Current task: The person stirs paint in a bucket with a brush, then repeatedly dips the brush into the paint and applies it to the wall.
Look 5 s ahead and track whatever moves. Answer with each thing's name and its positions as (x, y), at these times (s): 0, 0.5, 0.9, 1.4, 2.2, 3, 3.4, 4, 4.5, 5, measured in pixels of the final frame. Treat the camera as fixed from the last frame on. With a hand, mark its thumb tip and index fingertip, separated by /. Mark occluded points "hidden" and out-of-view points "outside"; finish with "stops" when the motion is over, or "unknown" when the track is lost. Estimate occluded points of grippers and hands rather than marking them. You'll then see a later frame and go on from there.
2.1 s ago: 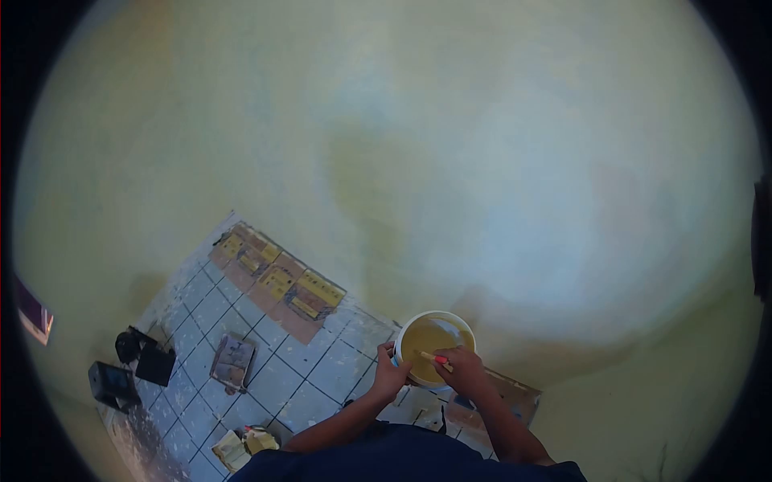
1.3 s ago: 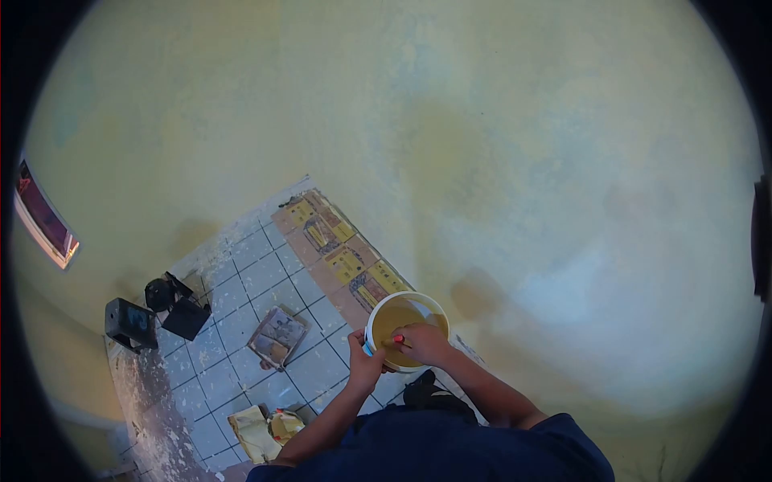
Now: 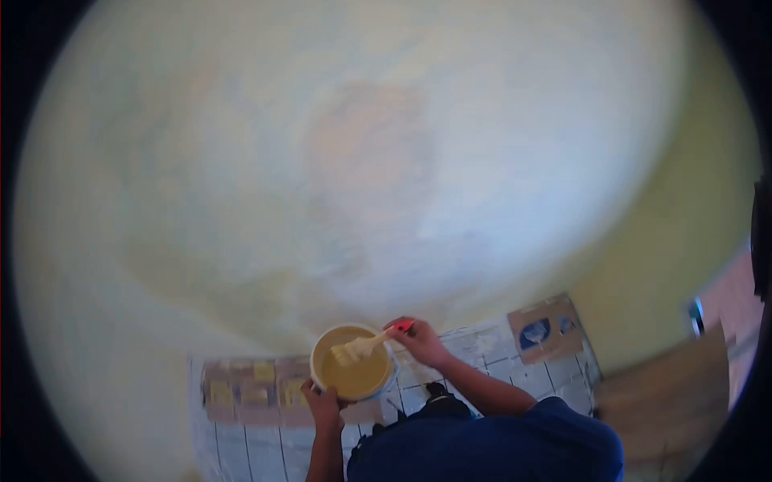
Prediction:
white plastic paint bucket: (352, 364) (364, 393) (492, 414) (604, 407) (621, 305) (658, 245) (666, 227) (669, 209) (666, 208) (664, 204)
paintbrush with red-tipped handle: (372, 343) (406, 398) (527, 424) (630, 403) (644, 306) (683, 237) (693, 218) (692, 213) (692, 209) (716, 107)
left hand: (333, 389)/(315, 379) (321, 402)/(312, 375) (450, 418)/(442, 389) (567, 413)/(562, 386) (601, 285)/(600, 275) (641, 235)/(637, 232) (651, 216)/(647, 213) (653, 193)/(648, 191) stops
right hand: (390, 329)/(386, 328) (429, 402)/(429, 394) (548, 430)/(547, 422) (639, 416)/(641, 408) (655, 322)/(655, 317) (693, 241)/(691, 239) (702, 222)/(701, 220) (707, 219)/(704, 218) (706, 218)/(705, 216) (732, 124)/(727, 120)

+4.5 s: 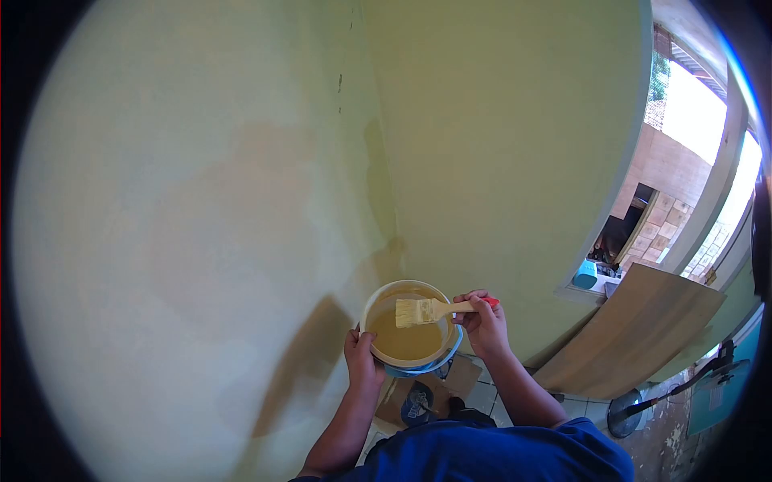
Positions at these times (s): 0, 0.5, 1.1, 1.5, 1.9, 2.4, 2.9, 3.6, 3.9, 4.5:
white plastic paint bucket: (409, 327) (408, 313) (412, 312) (410, 319) (404, 322) (407, 329) (400, 329) (406, 332) (404, 334) (401, 344)
paintbrush with red-tipped handle: (445, 308) (427, 119) (413, 149) (397, 56) (395, 58) (417, 129) (386, 40) (395, 43) (386, 91) (390, 63)
left hand: (372, 334)/(364, 336) (377, 328)/(370, 325) (382, 325)/(376, 327) (378, 330)/(371, 333) (371, 333)/(364, 336) (375, 340)/(368, 337) (369, 343)/(361, 338) (372, 343)/(365, 344) (370, 345)/(362, 347) (367, 356)/(360, 355)
right hand: (477, 297)/(472, 297) (469, 120)/(458, 120) (433, 144)/(429, 146) (414, 44)/(409, 48) (417, 55)/(413, 58) (437, 121)/(432, 127) (412, 33)/(405, 36) (425, 42)/(418, 43) (408, 89)/(403, 91) (418, 59)/(410, 62)

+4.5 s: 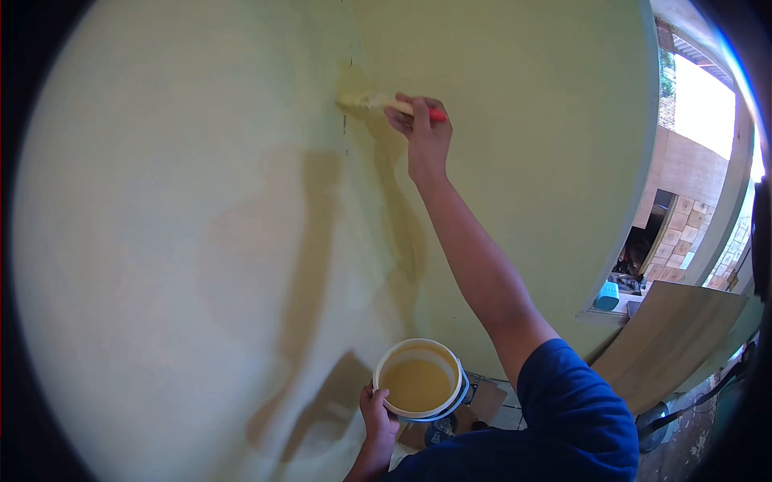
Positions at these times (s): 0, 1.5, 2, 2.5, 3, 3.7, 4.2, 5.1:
white plastic paint bucket: (419, 380) (407, 387) (408, 385) (411, 380) (419, 370) (431, 344) (436, 344) (447, 340)
paintbrush with red-tipped handle: (391, 105) (392, 151) (382, 138) (382, 127) (391, 110) (398, 120) (408, 210) (423, 163)
left hand: (385, 391)/(378, 390) (373, 399)/(366, 395) (373, 399)/(367, 392) (376, 393)/(369, 388) (384, 383)/(377, 383) (401, 362)/(392, 363) (410, 365)/(402, 367) (426, 361)/(420, 367)
right hand: (419, 98)/(411, 102) (418, 138)/(409, 141) (402, 127)/(394, 129) (402, 115)/(391, 118) (410, 102)/(398, 106) (415, 104)/(408, 111) (414, 223)/(413, 211) (428, 170)/(424, 163)

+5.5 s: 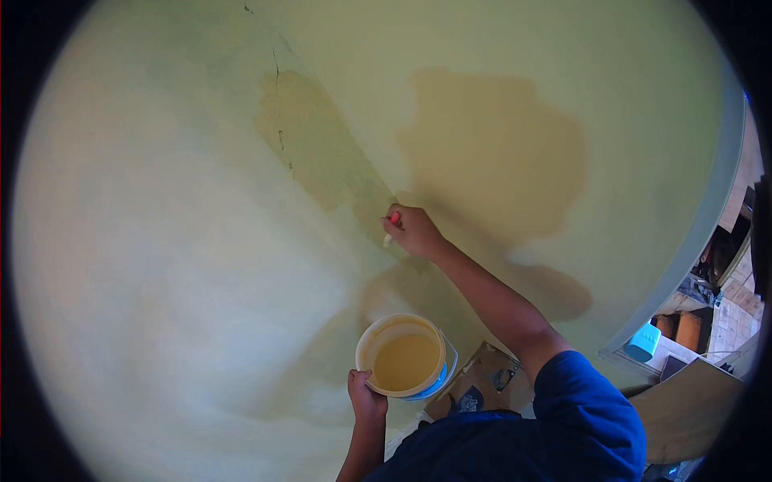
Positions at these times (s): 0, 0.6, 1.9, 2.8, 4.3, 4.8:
white plastic paint bucket: (403, 357) (393, 359) (395, 356) (397, 354) (376, 368) (361, 372)
paintbrush with red-tipped handle: (391, 230) (367, 228) (430, 282) (409, 245) (366, 355) (403, 363)
left hand: (368, 372)/(363, 375) (359, 374)/(355, 377) (361, 370)/(357, 372) (364, 368)/(359, 370) (350, 371)/(348, 366) (336, 374)/(335, 369)
right hand: (384, 219)/(394, 223) (376, 240)/(372, 234) (430, 286)/(430, 280) (415, 264)/(412, 251) (368, 356)/(372, 351) (429, 368)/(423, 367)

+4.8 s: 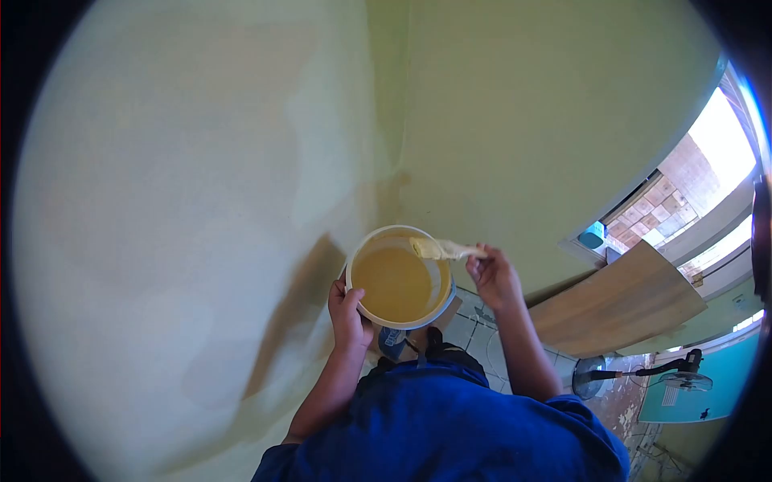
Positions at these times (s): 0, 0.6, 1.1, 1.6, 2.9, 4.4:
white plastic paint bucket: (399, 277) (399, 271) (403, 252) (411, 250) (425, 250) (420, 249)
paintbrush with red-tipped handle: (451, 251) (495, 31) (438, 55) (460, 44) (468, 13) (440, 156)
left hand: (361, 292)/(353, 287) (359, 287)/(349, 282) (369, 273)/(360, 273) (380, 269)/(372, 271) (400, 271)/(391, 275) (395, 268)/(388, 271)
right hand: (491, 246)/(482, 247) (538, 47)/(525, 43) (465, 66)/(456, 65) (487, 55)/(479, 50) (473, 28)/(472, 18) (445, 167)/(444, 160)

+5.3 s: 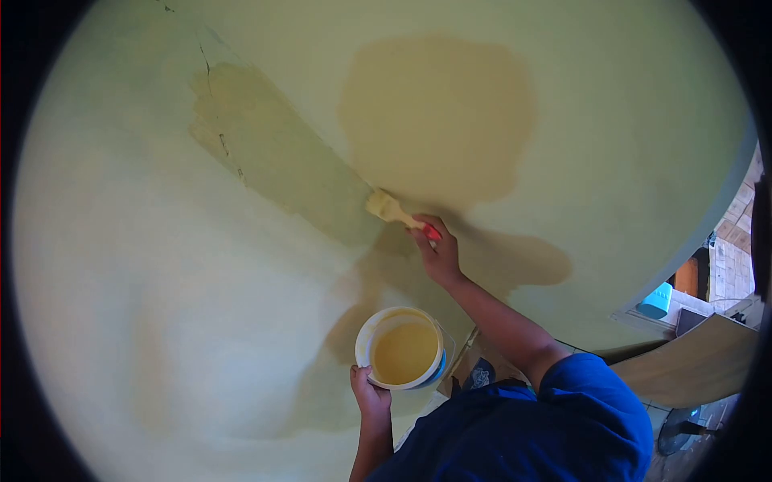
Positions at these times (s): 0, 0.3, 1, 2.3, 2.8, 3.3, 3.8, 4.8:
white plastic paint bucket: (401, 348) (401, 348) (397, 354) (362, 387) (359, 394) (361, 389) (372, 376) (380, 363)
paintbrush with red-tipped handle: (403, 217) (406, 230) (407, 236) (357, 387) (350, 391) (392, 375) (392, 357) (369, 207)
left hand: (368, 367)/(364, 369) (368, 367)/(364, 368) (364, 373)/(360, 374) (336, 391)/(332, 388) (337, 398)/(332, 395) (336, 394)/(333, 390) (343, 385)/(340, 383) (352, 376)/(348, 377)
right hand: (412, 230)/(415, 219) (417, 242)/(418, 232) (419, 242)/(420, 235) (359, 392)/(361, 380) (351, 395)/(354, 385) (419, 373)/(409, 373) (430, 354)/(414, 363) (390, 210)/(390, 203)

